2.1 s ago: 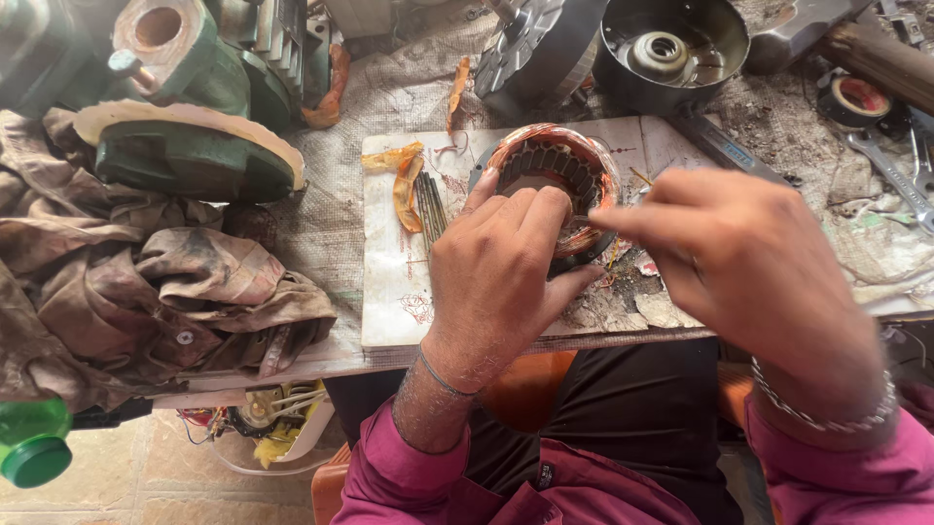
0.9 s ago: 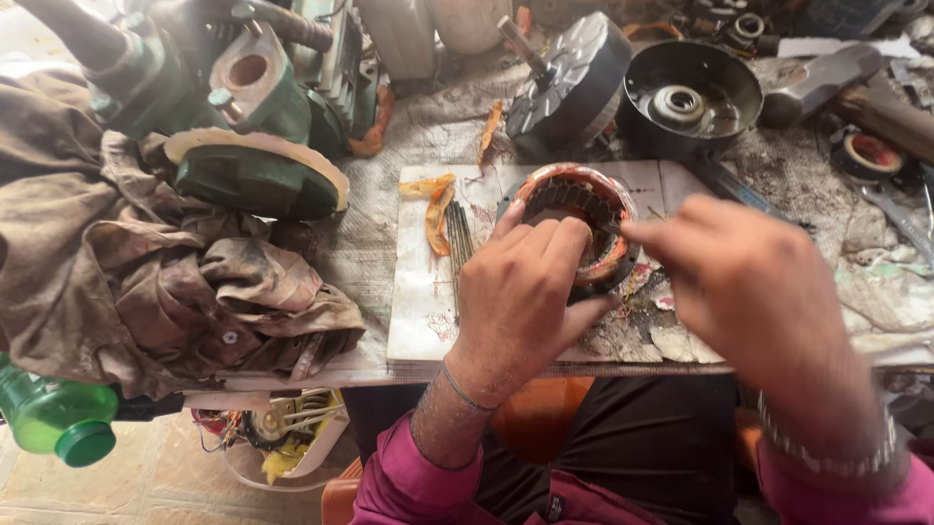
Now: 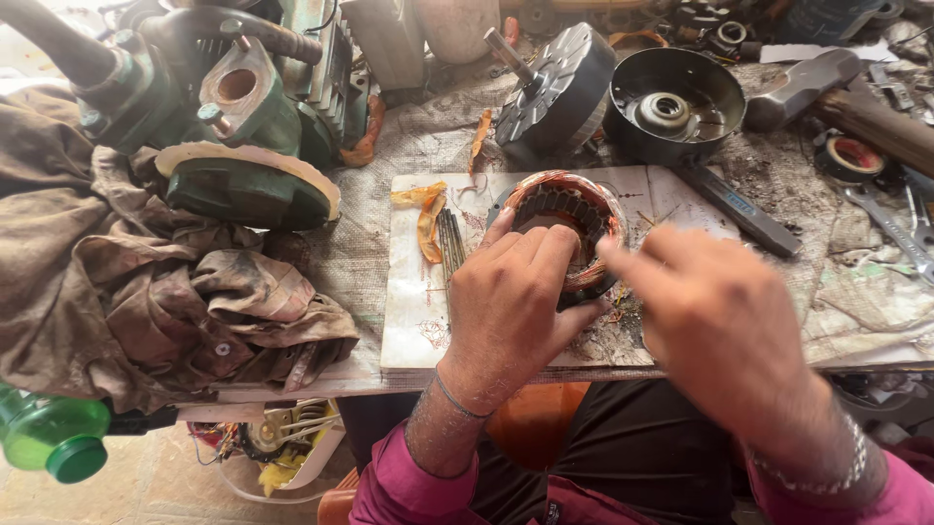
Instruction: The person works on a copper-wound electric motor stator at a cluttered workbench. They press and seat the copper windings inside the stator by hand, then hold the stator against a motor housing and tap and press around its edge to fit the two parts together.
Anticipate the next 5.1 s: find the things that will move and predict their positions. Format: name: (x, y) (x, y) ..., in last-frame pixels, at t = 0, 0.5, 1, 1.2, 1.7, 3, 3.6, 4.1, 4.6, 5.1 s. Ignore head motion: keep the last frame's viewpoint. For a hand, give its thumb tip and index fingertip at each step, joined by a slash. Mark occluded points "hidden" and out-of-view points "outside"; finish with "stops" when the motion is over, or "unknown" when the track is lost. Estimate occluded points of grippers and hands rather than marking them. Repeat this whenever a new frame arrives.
thin metal blade tool: hidden hidden hidden (590, 247) (590, 252) hidden hidden (589, 253) (624, 223) (597, 243)
left hand: (607, 310)/(570, 252) (602, 312)/(573, 253) (606, 305)/(570, 254) (606, 302)/(570, 260) (605, 308)/(570, 258) (602, 306)/(567, 236) (603, 306)/(574, 215) (605, 307)/(576, 186) (608, 313)/(581, 189) (607, 312)/(582, 191)
right hand: (659, 269)/(612, 233) (666, 273)/(620, 231) (668, 254)/(619, 223) (631, 271)/(598, 252) (655, 285)/(613, 255) (666, 268)/(620, 231) (665, 250)/(629, 217) (636, 269)/(613, 259) (661, 268)/(643, 227) (641, 267)/(609, 235)

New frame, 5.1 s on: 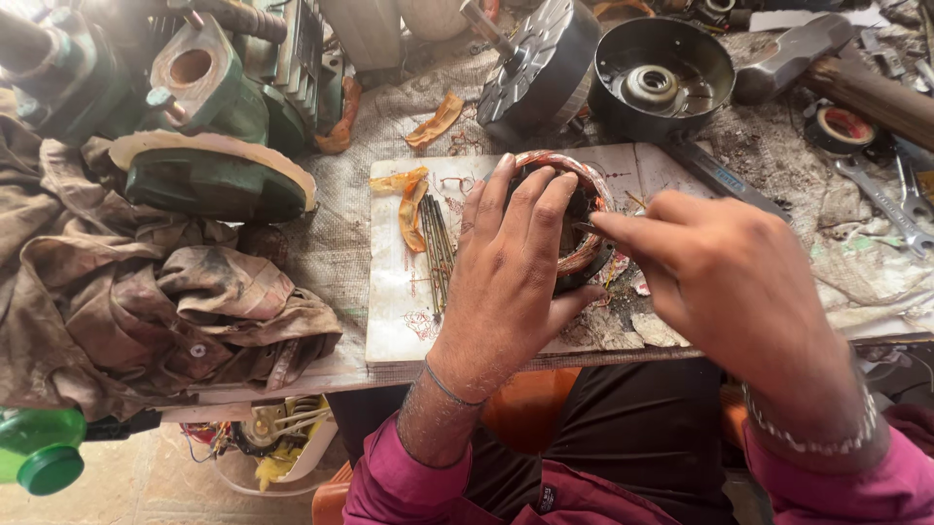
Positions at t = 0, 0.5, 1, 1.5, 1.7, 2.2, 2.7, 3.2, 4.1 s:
right hand: (629, 248)/(596, 216) (629, 239)/(591, 205) (644, 231)/(596, 195) (658, 226)/(593, 190) (644, 235)/(583, 211) (647, 238)/(588, 207) (638, 254)/(583, 231) (632, 255)/(579, 219) (642, 246)/(580, 221)

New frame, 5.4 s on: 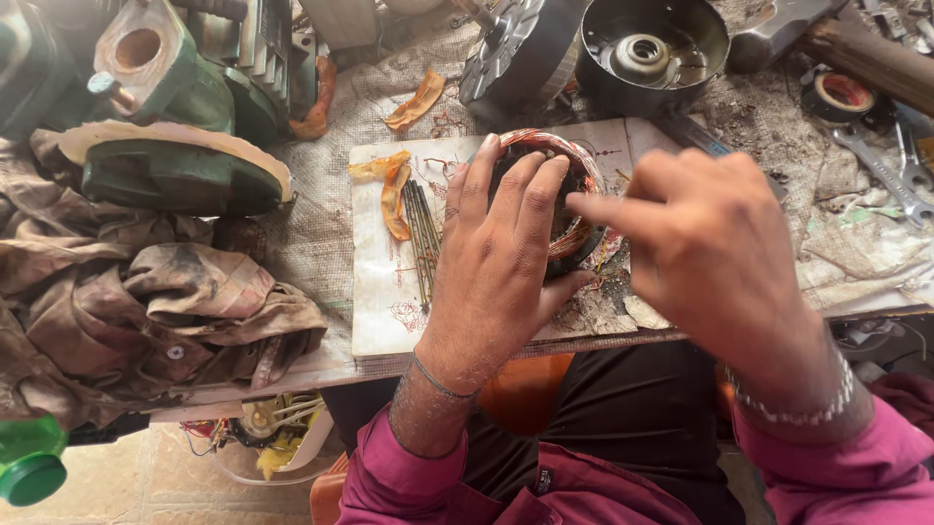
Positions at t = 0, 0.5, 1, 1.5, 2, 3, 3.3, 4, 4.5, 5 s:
thin metal blade tool: (566, 209) hidden hidden hidden (591, 196) (583, 223) (581, 231) (595, 187) (605, 154) (596, 156)
right hand: (638, 224)/(579, 204) (635, 227)/(589, 199) (643, 231)/(591, 199) (639, 231)/(591, 205) (641, 222)/(594, 195) (666, 236)/(615, 205) (633, 248)/(588, 220) (645, 225)/(606, 202) (660, 190)/(628, 169) (643, 179)/(610, 164)

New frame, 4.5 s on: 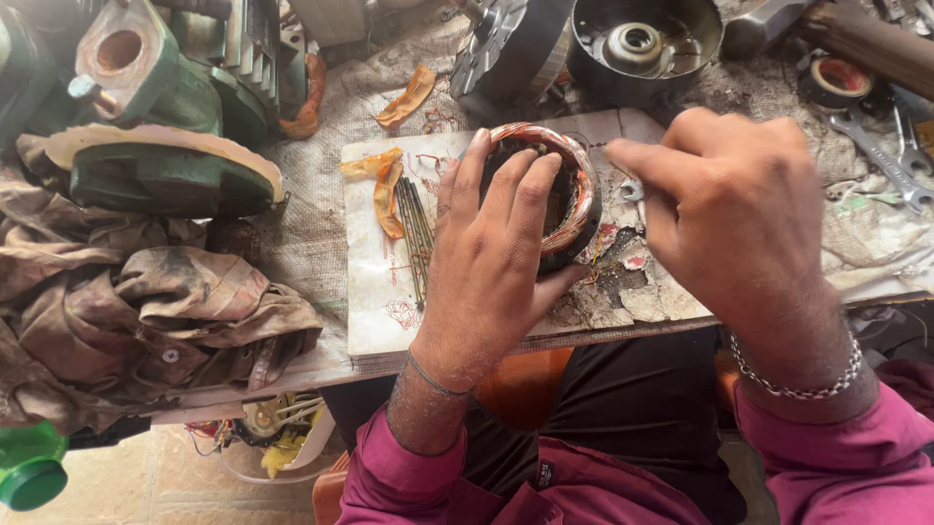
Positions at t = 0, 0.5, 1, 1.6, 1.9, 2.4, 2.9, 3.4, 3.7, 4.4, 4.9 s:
right hand: (655, 181)/(622, 160) (637, 170)/(604, 156) (615, 177)/(589, 167) (630, 179)/(610, 157) (622, 182)/(592, 170) (641, 168)/(605, 150) (641, 172)/(605, 158) (645, 171)/(615, 154) (618, 189)/(582, 172) (626, 184)/(587, 169) (620, 191)/(579, 179)

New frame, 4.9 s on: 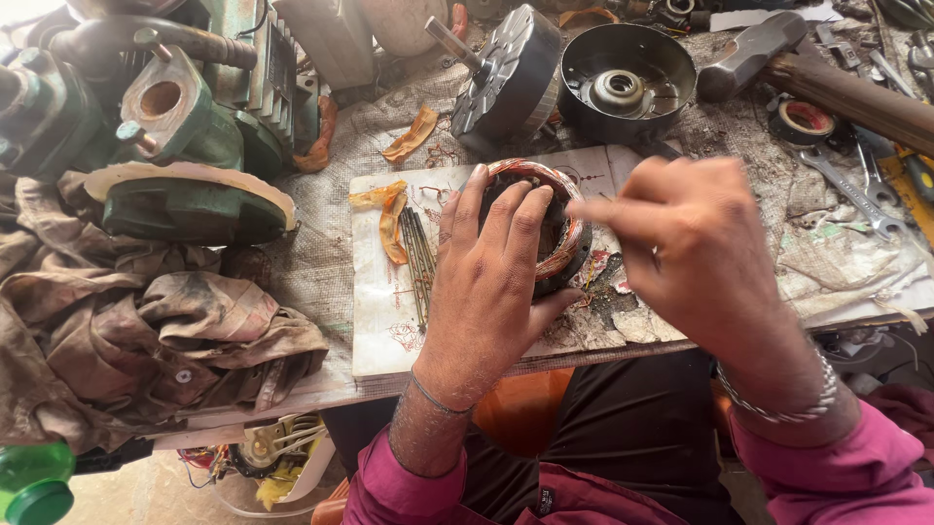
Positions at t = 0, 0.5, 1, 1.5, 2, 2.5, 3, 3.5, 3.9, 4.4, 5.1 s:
thin metal blade tool: hidden (560, 218) (563, 221) (569, 243) (575, 242) (571, 243) (567, 245) (575, 237) (592, 192) (594, 190) (586, 231)
left hand: (573, 299)/(545, 184) (576, 298)/(543, 181) (574, 298)/(527, 178) (531, 301)/(507, 261) (571, 288)/(525, 257) (573, 286)/(526, 257) (548, 300)/(532, 260) (565, 290)/(541, 241) (563, 292)/(541, 229) (561, 289)/(537, 223) (564, 289)/(544, 228)
right hand: (609, 220)/(570, 209) (605, 219)/(564, 203) (612, 236)/(572, 220) (590, 254)/(566, 235) (589, 255)/(569, 231) (597, 257)/(570, 237) (590, 255)/(572, 236) (590, 247)/(572, 228) (622, 208)/(612, 197) (615, 221)/(597, 208) (601, 241)/(584, 219)

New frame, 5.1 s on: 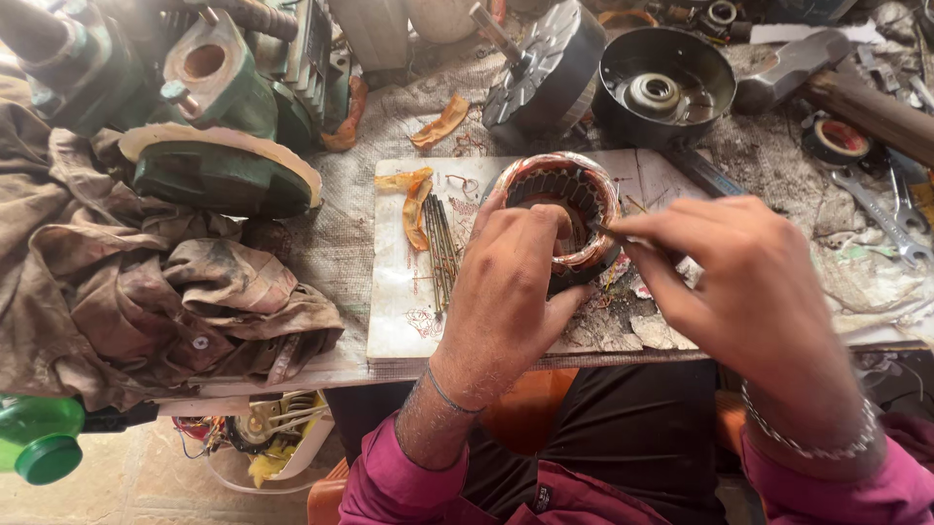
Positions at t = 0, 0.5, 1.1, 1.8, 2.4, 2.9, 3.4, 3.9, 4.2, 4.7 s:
thin metal blade tool: (610, 233) (615, 210) stops
left hand: (581, 291)/(568, 228) (581, 290)/(568, 219) (552, 271)/(542, 208) (551, 253)/(548, 235) (544, 243)/(534, 228) (539, 274)/(552, 205) (539, 283)/(565, 203) (554, 291)/(566, 210) (553, 287)/(571, 216) (554, 302)/(570, 216)
right hand: (624, 245)/(609, 222) (641, 229)/(630, 212) (639, 225)/(626, 204) stops

